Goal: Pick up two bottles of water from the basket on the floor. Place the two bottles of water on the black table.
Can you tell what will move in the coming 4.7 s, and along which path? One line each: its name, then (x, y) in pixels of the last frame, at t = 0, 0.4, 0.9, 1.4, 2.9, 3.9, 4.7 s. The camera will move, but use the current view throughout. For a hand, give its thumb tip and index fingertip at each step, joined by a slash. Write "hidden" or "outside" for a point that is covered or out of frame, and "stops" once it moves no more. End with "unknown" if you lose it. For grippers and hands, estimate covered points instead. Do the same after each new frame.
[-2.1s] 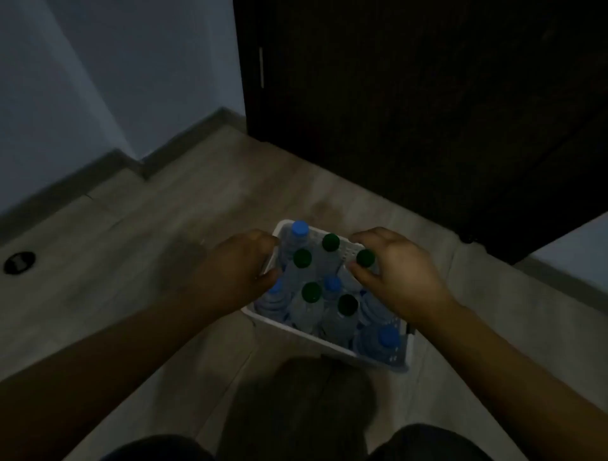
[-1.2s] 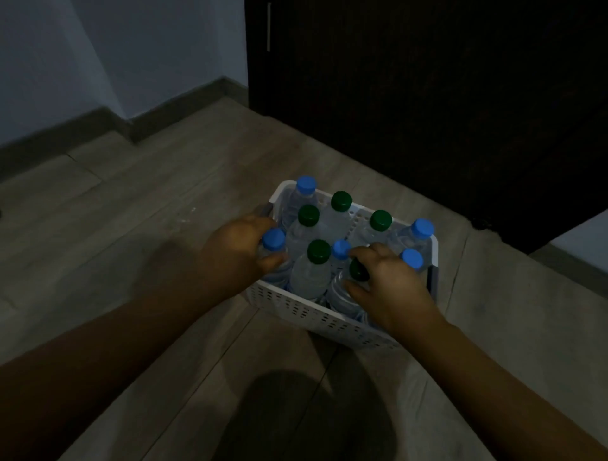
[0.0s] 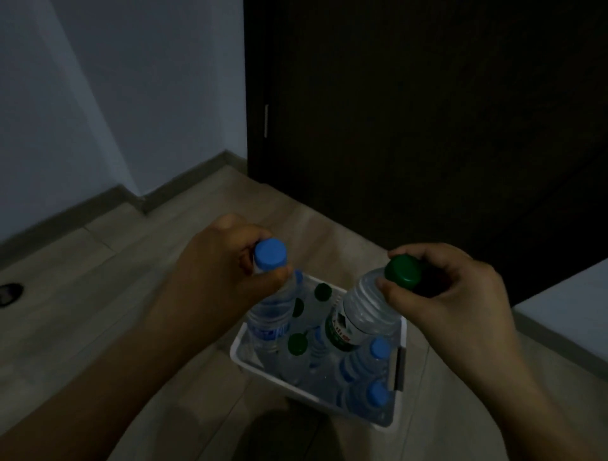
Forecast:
blue-capped water bottle: (270, 309) (301, 51) hidden hidden hidden hidden hidden
green-capped water bottle: (359, 314) outside hidden hidden hidden hidden hidden
left hand: (293, 268)/(281, 253) outside unknown
right hand: (382, 285)/(384, 256) outside unknown

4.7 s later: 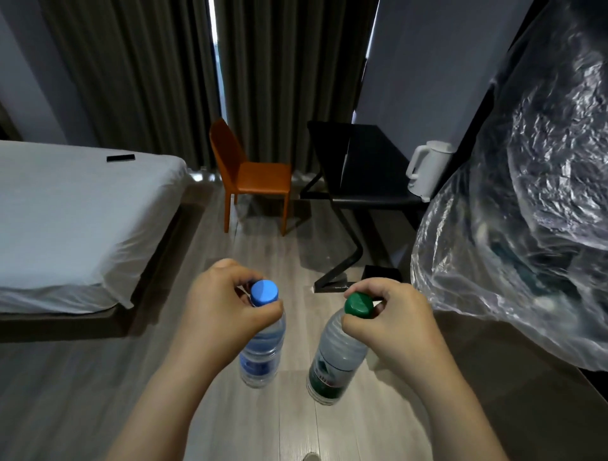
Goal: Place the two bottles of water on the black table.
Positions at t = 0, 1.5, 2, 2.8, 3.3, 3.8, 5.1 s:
blue-capped water bottle: (262, 342) (296, 153) (303, 130) (303, 119) (318, 112) (322, 118) (325, 125)
green-capped water bottle: (338, 355) (322, 145) (325, 123) (318, 111) (332, 108) (334, 110) (335, 117)
left hand: (280, 302)/(274, 289) (302, 120)/(301, 114) (309, 103)/(307, 98) (306, 96)/(306, 91) (321, 93)/(320, 89) (325, 99)/(325, 96) (328, 107)/(327, 105)
right hand: (346, 318)/(343, 298) (322, 126)/(323, 119) (326, 109)/(326, 104) (320, 99)/(321, 95) (333, 98)/(333, 95) (336, 100)/(337, 98) (337, 108)/(338, 106)

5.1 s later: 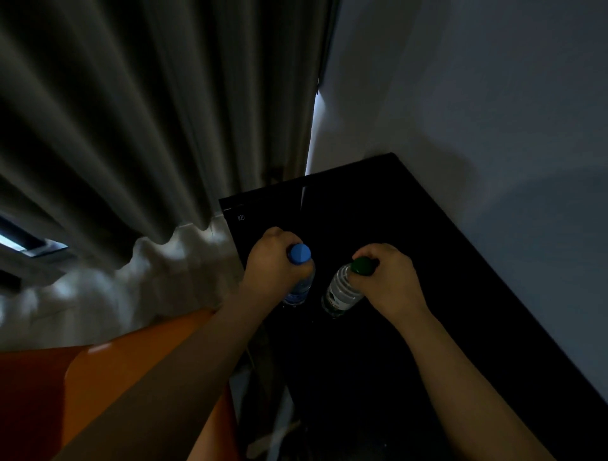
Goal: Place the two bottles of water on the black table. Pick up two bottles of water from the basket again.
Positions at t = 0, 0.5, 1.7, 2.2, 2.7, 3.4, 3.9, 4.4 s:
left hand: (308, 262)/(301, 247) (308, 266)/(296, 249) outside/(374, 456) outside unknown
right hand: (351, 274)/(353, 259) (350, 274)/(358, 254) outside outside unknown

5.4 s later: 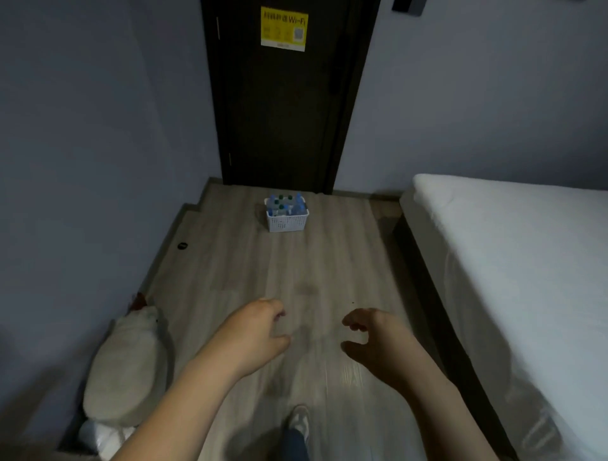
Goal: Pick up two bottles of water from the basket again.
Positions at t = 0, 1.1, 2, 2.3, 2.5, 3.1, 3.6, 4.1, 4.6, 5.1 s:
green-capped water bottle: hidden (277, 207) (277, 207) (277, 207) (277, 207) (277, 207) (277, 207) (279, 207) (278, 208) (275, 186)
green-capped water bottle: hidden (291, 203) (291, 203) (291, 203) (291, 203) (291, 203) (291, 203) (289, 203) (290, 202) (291, 184)
left hand: (294, 331)/(289, 308) (296, 144)/(294, 140) (295, 119)/(293, 117) (284, 126)/(281, 127) (279, 134)/(276, 136) (275, 176)/(271, 177) (279, 196)/(276, 196) (279, 200)/(277, 201) (278, 201)/(275, 200) (278, 180)/(274, 178)
right hand: (340, 343)/(338, 318) (320, 152)/(320, 147) (315, 122)/(313, 122) (305, 126)/(304, 126) (299, 133)/(298, 133) (293, 171)/(293, 171) (290, 193)/(290, 192) (289, 198)/(289, 197) (289, 197)/(290, 195) (291, 179)/(292, 177)

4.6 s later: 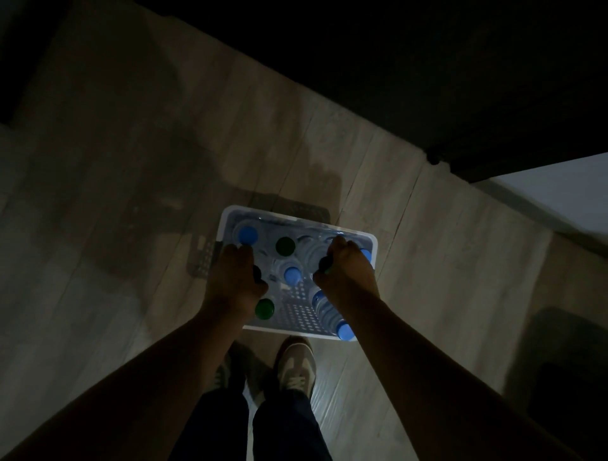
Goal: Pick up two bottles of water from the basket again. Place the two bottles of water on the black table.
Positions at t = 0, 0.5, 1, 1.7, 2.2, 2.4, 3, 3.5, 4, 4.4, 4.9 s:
green-capped water bottle: (259, 276) (234, 304) hidden hidden hidden hidden hidden hidden hidden hidden hidden
green-capped water bottle: (318, 259) (339, 289) hidden hidden hidden hidden hidden hidden hidden hidden hidden
left hand: (264, 274)/(253, 258) (249, 323)/(224, 296) unknown
right hand: (317, 269)/(329, 245) (347, 313)/(365, 287) unknown

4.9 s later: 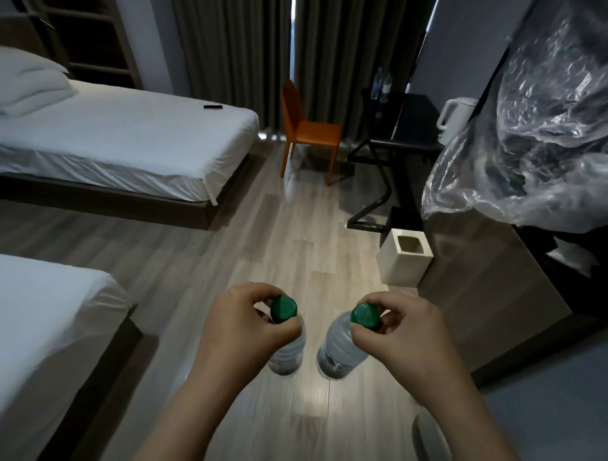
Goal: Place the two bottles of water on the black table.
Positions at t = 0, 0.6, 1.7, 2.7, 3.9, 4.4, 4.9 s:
green-capped water bottle: (286, 344) (317, 207) (336, 102) (332, 78) (350, 58) (362, 62) (368, 66)
green-capped water bottle: (345, 345) (350, 208) (353, 104) (346, 79) (359, 61) (373, 64) (378, 67)
left hand: (298, 321)/(293, 299) (322, 193)/(322, 184) (338, 96)/(338, 90) (337, 73)/(336, 69) (353, 57)/(353, 54) (365, 61)/(365, 59) (371, 65)/(372, 62)
right hand: (354, 331)/(353, 317) (354, 197)/(353, 190) (354, 99)/(353, 94) (348, 76)/(349, 71) (362, 60)/(364, 58) (374, 63)/(376, 60) (380, 66)/(382, 64)

